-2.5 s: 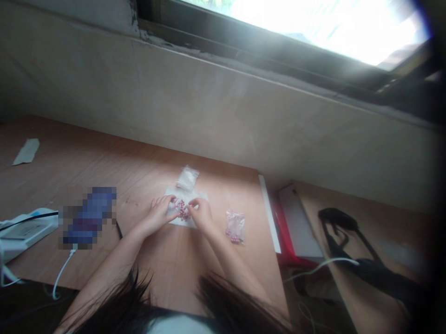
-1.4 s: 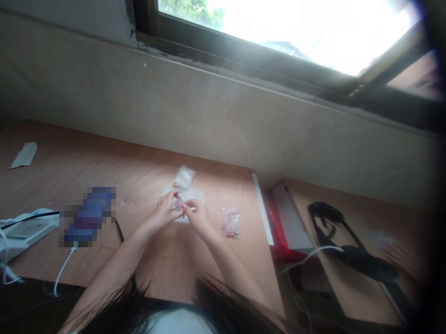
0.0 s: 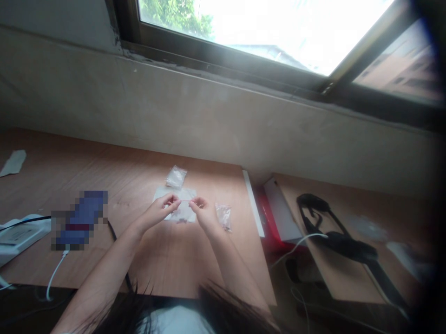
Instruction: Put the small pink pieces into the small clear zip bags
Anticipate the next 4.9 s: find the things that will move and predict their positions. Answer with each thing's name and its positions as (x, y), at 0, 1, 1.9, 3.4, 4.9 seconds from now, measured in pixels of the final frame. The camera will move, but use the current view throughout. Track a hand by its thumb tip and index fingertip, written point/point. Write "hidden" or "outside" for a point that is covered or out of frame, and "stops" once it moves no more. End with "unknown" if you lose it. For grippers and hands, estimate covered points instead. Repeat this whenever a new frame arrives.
small clear zip bag: (183, 209) (183, 210) (183, 208) (222, 216) (223, 214)
left hand: (180, 202)/(180, 207) (180, 205)/(180, 207) (184, 200)/(182, 206) (160, 211)/(161, 213) (160, 211)/(162, 213)
right hand: (190, 203)/(191, 204) (187, 204)/(188, 207) (187, 200)/(188, 204) (229, 218)/(230, 217) (216, 202)/(218, 200)

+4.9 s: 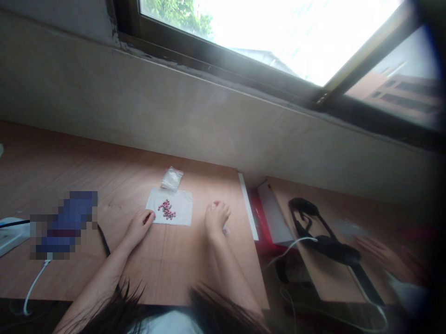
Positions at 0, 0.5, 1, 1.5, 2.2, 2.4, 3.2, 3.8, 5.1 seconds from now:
small clear zip bag: hidden (173, 175) (170, 176) (183, 200) (177, 209) (176, 210) (163, 211) (166, 213) (154, 205)
left hand: (154, 214)/(156, 216) (155, 213)/(157, 217) (155, 213)/(156, 218) (153, 207)/(158, 210) (165, 216)/(167, 213) (165, 217)/(166, 216) (155, 216)/(153, 217) (160, 217)/(174, 209) (157, 212)/(158, 199)
right hand: (212, 206)/(214, 203) (175, 183)/(172, 185) (177, 178)/(176, 179) (196, 200)/(195, 202) (193, 212)/(194, 210) (187, 217)/(188, 213) (173, 218)/(171, 224) (176, 217)/(173, 223) (169, 203)/(171, 204)

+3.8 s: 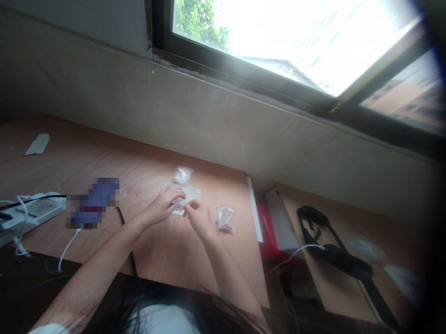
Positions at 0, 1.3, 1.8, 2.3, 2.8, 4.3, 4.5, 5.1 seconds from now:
small clear zip bag: (179, 201) (167, 196) stops
left hand: (174, 203)/(186, 198) (169, 202)/(171, 191) (171, 202)/(171, 192) stops
right hand: (188, 206)/(185, 210) (180, 196)/(182, 197) (187, 202)/(186, 200) (184, 205)/(185, 206) (185, 206)/(185, 204) (183, 197)/(184, 197) (183, 196)/(184, 199) (179, 195)/(178, 196)

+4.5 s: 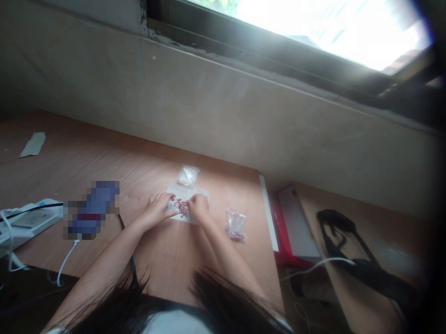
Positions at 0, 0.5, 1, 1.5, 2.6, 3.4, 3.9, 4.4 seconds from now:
small clear zip bag: (171, 205) (173, 205) (172, 206) (172, 208) (177, 201) (192, 206) stops
left hand: (177, 210)/(175, 199) (180, 210)/(177, 200) (179, 212)/(177, 200) (179, 213)/(178, 203) (183, 203)/(184, 191) (192, 201)/(191, 202) (190, 201)/(189, 202) (192, 205)/(189, 210)
right hand: (188, 201)/(189, 204) (184, 201)/(183, 201) (190, 208)/(188, 208) (186, 208)/(185, 208) (180, 198)/(181, 200) (204, 202)/(203, 205) (204, 204)/(203, 207) (198, 204)/(198, 207)

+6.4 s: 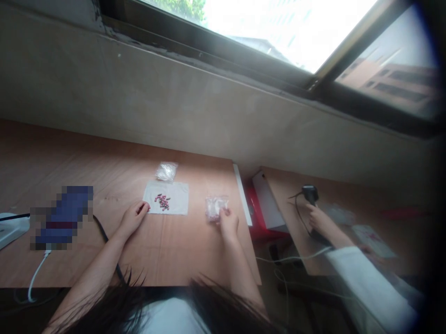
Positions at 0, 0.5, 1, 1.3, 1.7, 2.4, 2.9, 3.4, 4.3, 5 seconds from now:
small clear zip bag: hidden hidden (166, 171) (165, 170) (160, 186) (166, 196) (167, 194) (167, 193) (165, 191) (156, 190)
left hand: (148, 206)/(151, 207) (148, 206)/(151, 208) (148, 205)/(151, 208) (149, 204)/(152, 208) (147, 198)/(153, 202) (166, 205)/(165, 205) (170, 202)/(169, 205) (169, 199)/(170, 205) (164, 197)/(165, 195) (159, 197)/(161, 179)
right hand: (220, 209)/(220, 208) (224, 210)/(227, 207) (170, 181)/(171, 171) (172, 176)/(168, 179) (175, 187)/(171, 187) (174, 202)/(176, 203) (171, 200)/(171, 205) (170, 199)/(168, 205) (170, 199)/(169, 204) (170, 190)/(166, 193)

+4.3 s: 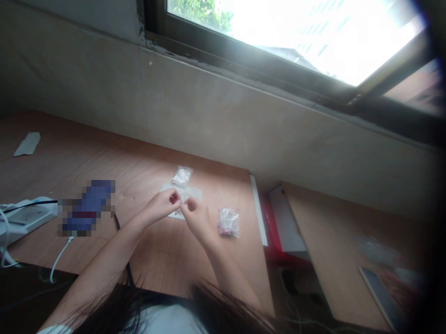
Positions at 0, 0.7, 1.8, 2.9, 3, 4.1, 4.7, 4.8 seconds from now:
small clear zip bag: (181, 197) (173, 194) (166, 200) stops
left hand: (180, 202)/(180, 200) (175, 201)/(178, 184) (169, 205)/(168, 194) stops
right hand: (186, 206)/(184, 210) (186, 196)/(182, 199) (184, 206)/(184, 204) (178, 213)/(175, 211) (179, 211)/(177, 211) (179, 199)/(179, 197) stops

